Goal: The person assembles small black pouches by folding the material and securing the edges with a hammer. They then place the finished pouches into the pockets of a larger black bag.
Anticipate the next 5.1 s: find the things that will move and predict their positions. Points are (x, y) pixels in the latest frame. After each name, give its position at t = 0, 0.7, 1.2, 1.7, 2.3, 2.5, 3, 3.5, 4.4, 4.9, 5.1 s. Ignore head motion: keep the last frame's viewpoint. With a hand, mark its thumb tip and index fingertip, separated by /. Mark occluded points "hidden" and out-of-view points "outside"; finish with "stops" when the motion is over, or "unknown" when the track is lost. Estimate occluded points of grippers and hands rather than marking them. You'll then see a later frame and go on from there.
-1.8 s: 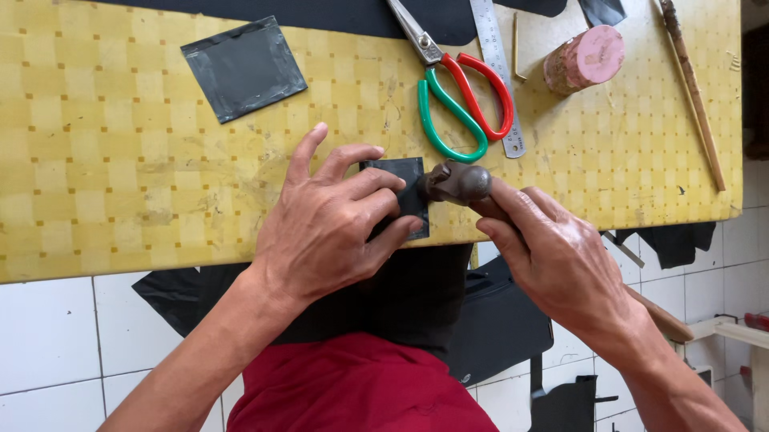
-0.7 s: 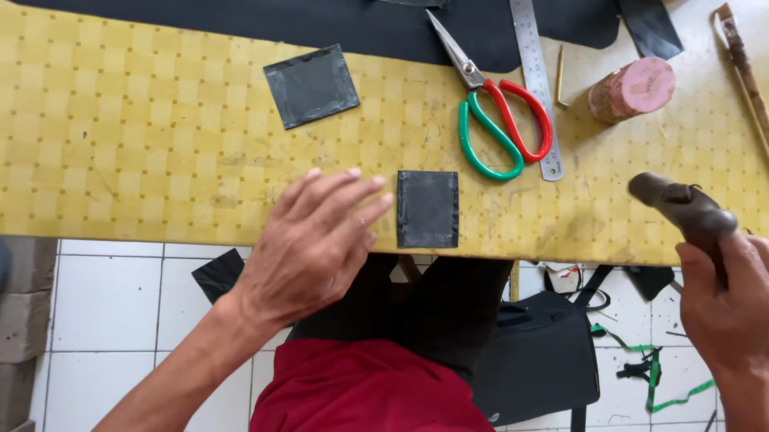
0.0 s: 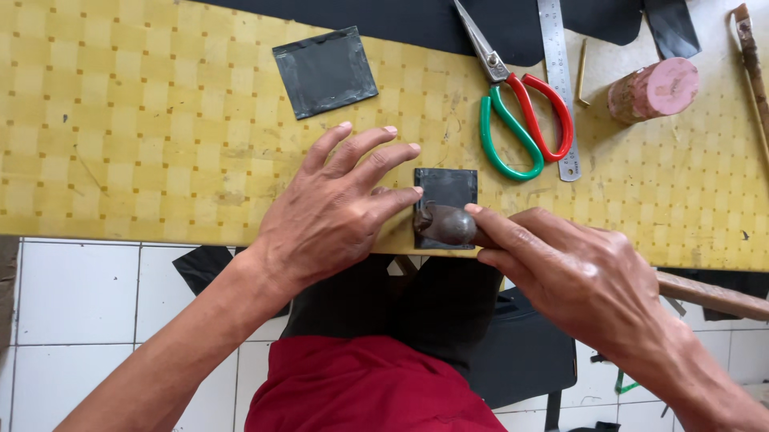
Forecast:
ball-peen hammer with wooden handle: (452, 224) (470, 153) (633, 209) (681, 153) (689, 156) stops
small black pouch piece: (446, 202) (446, 202) (446, 202) (446, 202) (446, 202) (446, 202) (446, 202) (428, 174) (438, 142) stops
small black pouch piece: (324, 72) (324, 72) (324, 72) (324, 72) (324, 72) (324, 72) (324, 72) (324, 72) (324, 85) (411, 179) (461, 165)
left hand: (394, 198)/(413, 198) (387, 201)/(414, 193) (393, 204)/(416, 191) (411, 237)/(427, 220) (418, 253)/(427, 229) (419, 254)/(429, 235) (420, 259)/(427, 238) (309, 75)/(306, 24) (309, 70)/(300, 47) (401, 131)/(411, 100) (386, 184)/(389, 152)
right hand: (482, 254)/(475, 212) (495, 193)/(497, 144) (635, 237)/(651, 212) (683, 190)/(711, 161) (621, 234)/(639, 218) (608, 218)/(619, 209) (525, 225)/(527, 205) (415, 254)/(424, 181) (434, 183)/(449, 127) (454, 160)/(465, 121) (507, 176)/(532, 145)

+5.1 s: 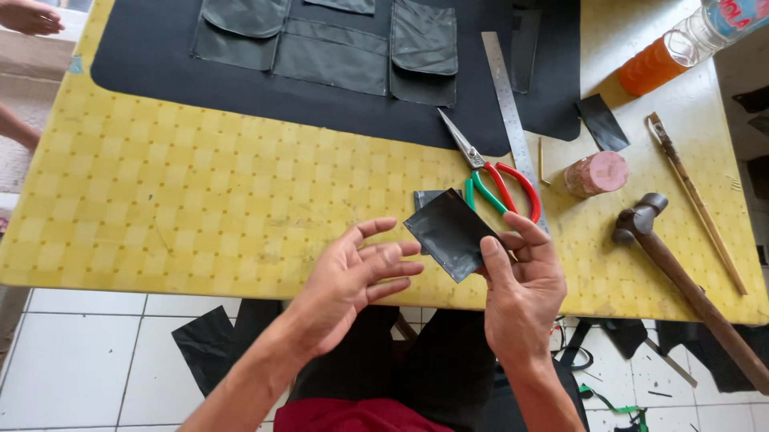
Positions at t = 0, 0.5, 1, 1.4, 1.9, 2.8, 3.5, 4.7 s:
small black pouch piece: (453, 234) (437, 255) (369, 267) (370, 268) (373, 270) (371, 266) stops
left hand: (398, 248)/(397, 224) (404, 244)/(387, 218) (343, 250)/(343, 220) (329, 299)/(340, 298) (349, 301)/(346, 299) (347, 301)/(344, 297) (341, 297)/(341, 299) (335, 294)/(326, 287)
right hand: (489, 242)/(506, 218) (471, 272)/(488, 241) (398, 306)/(393, 284) (386, 308)/(390, 278) (389, 311)/(397, 281) (357, 300)/(363, 299) stops

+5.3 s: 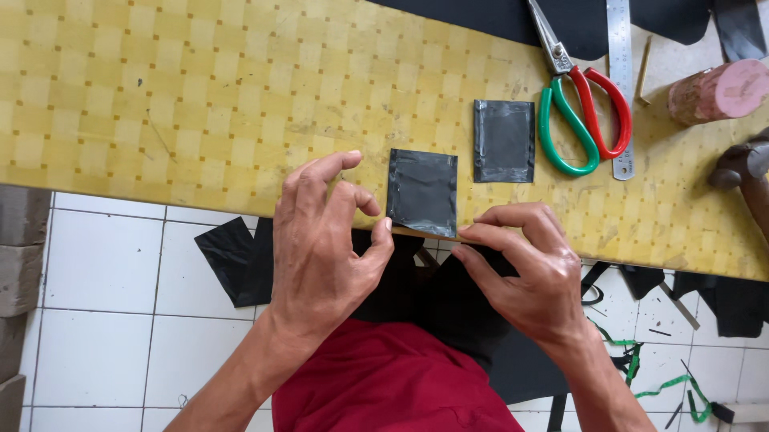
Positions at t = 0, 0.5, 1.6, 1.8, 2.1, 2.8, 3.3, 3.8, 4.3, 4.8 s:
left hand: (377, 219)/(367, 213) (377, 218)/(366, 212) (378, 211)/(375, 211) (383, 206)/(394, 230) (385, 207)/(407, 228) (379, 205)/(407, 227) (396, 220)/(406, 226) (394, 236)/(407, 229) (391, 257)/(410, 230) (388, 260)/(410, 230)
right hand: (457, 241)/(465, 230) (450, 229)/(455, 228) (453, 226)/(474, 231) (452, 226)/(478, 231) (452, 226)/(471, 226) (457, 222)/(465, 218) (439, 226)/(460, 216) (449, 225)/(468, 219) (454, 226)/(471, 221) (459, 233)/(454, 225)

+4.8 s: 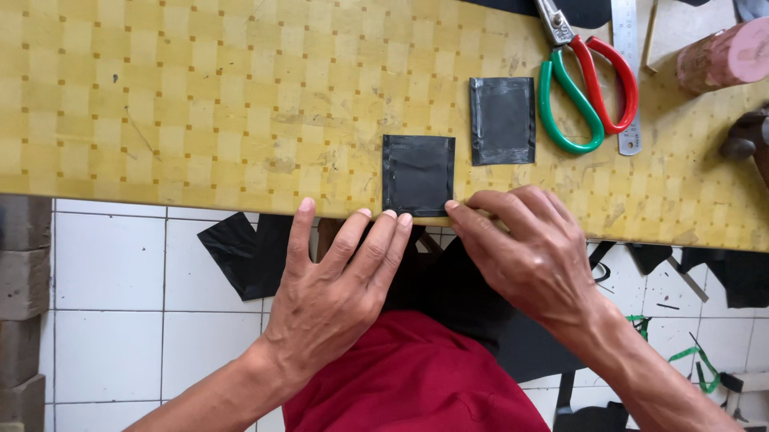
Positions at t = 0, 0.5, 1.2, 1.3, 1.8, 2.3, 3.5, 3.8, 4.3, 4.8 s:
small black pouch piece: (418, 175) (416, 178) (418, 180) (418, 181) (415, 179) (424, 183) (425, 192) stops
left hand: (385, 248)/(405, 216) (381, 257)/(382, 215) (369, 247)/(382, 208) (368, 247)/(380, 208) (366, 249)/(381, 214) (366, 247)/(387, 221) (389, 158)/(384, 129) (386, 172)/(379, 159) (392, 191)/(386, 202) (389, 171)/(387, 190)
right hand: (457, 218)/(451, 209) (451, 222)/(448, 212) (449, 217)/(470, 212) (462, 210)/(486, 203) (436, 235)/(435, 221) (468, 168)/(436, 174) (453, 234)/(443, 209) (451, 248)/(440, 209) (480, 214)/(470, 199) (457, 141)/(436, 145)

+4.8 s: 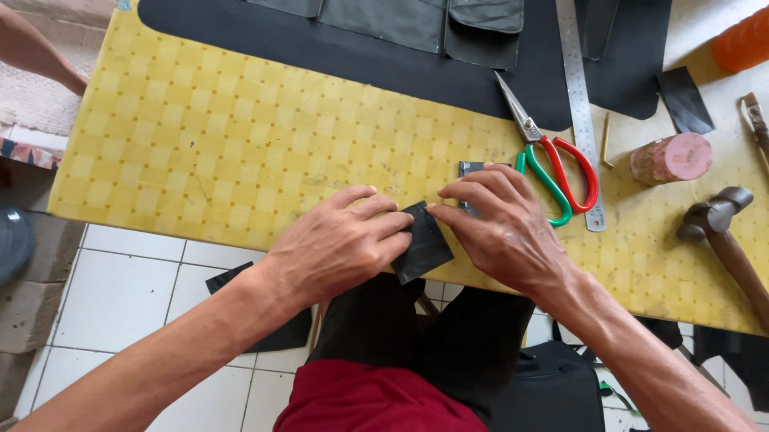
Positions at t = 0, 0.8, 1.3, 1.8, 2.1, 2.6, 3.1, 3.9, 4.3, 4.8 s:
left hand: (393, 226)/(391, 241) (413, 216)/(401, 235) (383, 262)/(394, 259) (393, 270)/(389, 256) (388, 271)/(388, 266) (386, 268)/(386, 263) (381, 258)/(381, 258) (385, 259)/(383, 232) (381, 255)/(383, 236) (381, 262)/(388, 252)
right hand: (449, 207)/(432, 208) (471, 218)/(488, 222) (415, 287)/(422, 257) (401, 275)/(408, 267) (402, 277)/(406, 275) (395, 266)/(406, 272) (400, 260)/(407, 268) (394, 266)/(405, 266) (395, 261)/(406, 267) (393, 259)/(407, 267)

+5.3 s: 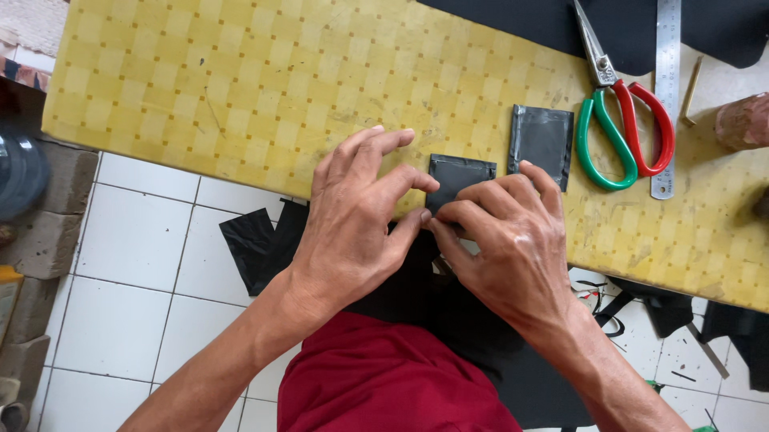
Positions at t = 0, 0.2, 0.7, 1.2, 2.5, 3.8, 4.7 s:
left hand: (418, 216)/(430, 191) (417, 213)/(427, 192) (420, 212)/(425, 186) (403, 210)/(420, 201) (413, 248)/(424, 210) (418, 243)/(431, 211) (428, 259)/(428, 217)
right hand: (429, 211)/(447, 224) (432, 217)/(445, 222) (437, 218)/(447, 219) (431, 214)/(446, 214) (489, 201)/(484, 196) (493, 221)/(503, 226) (486, 221)/(507, 229)

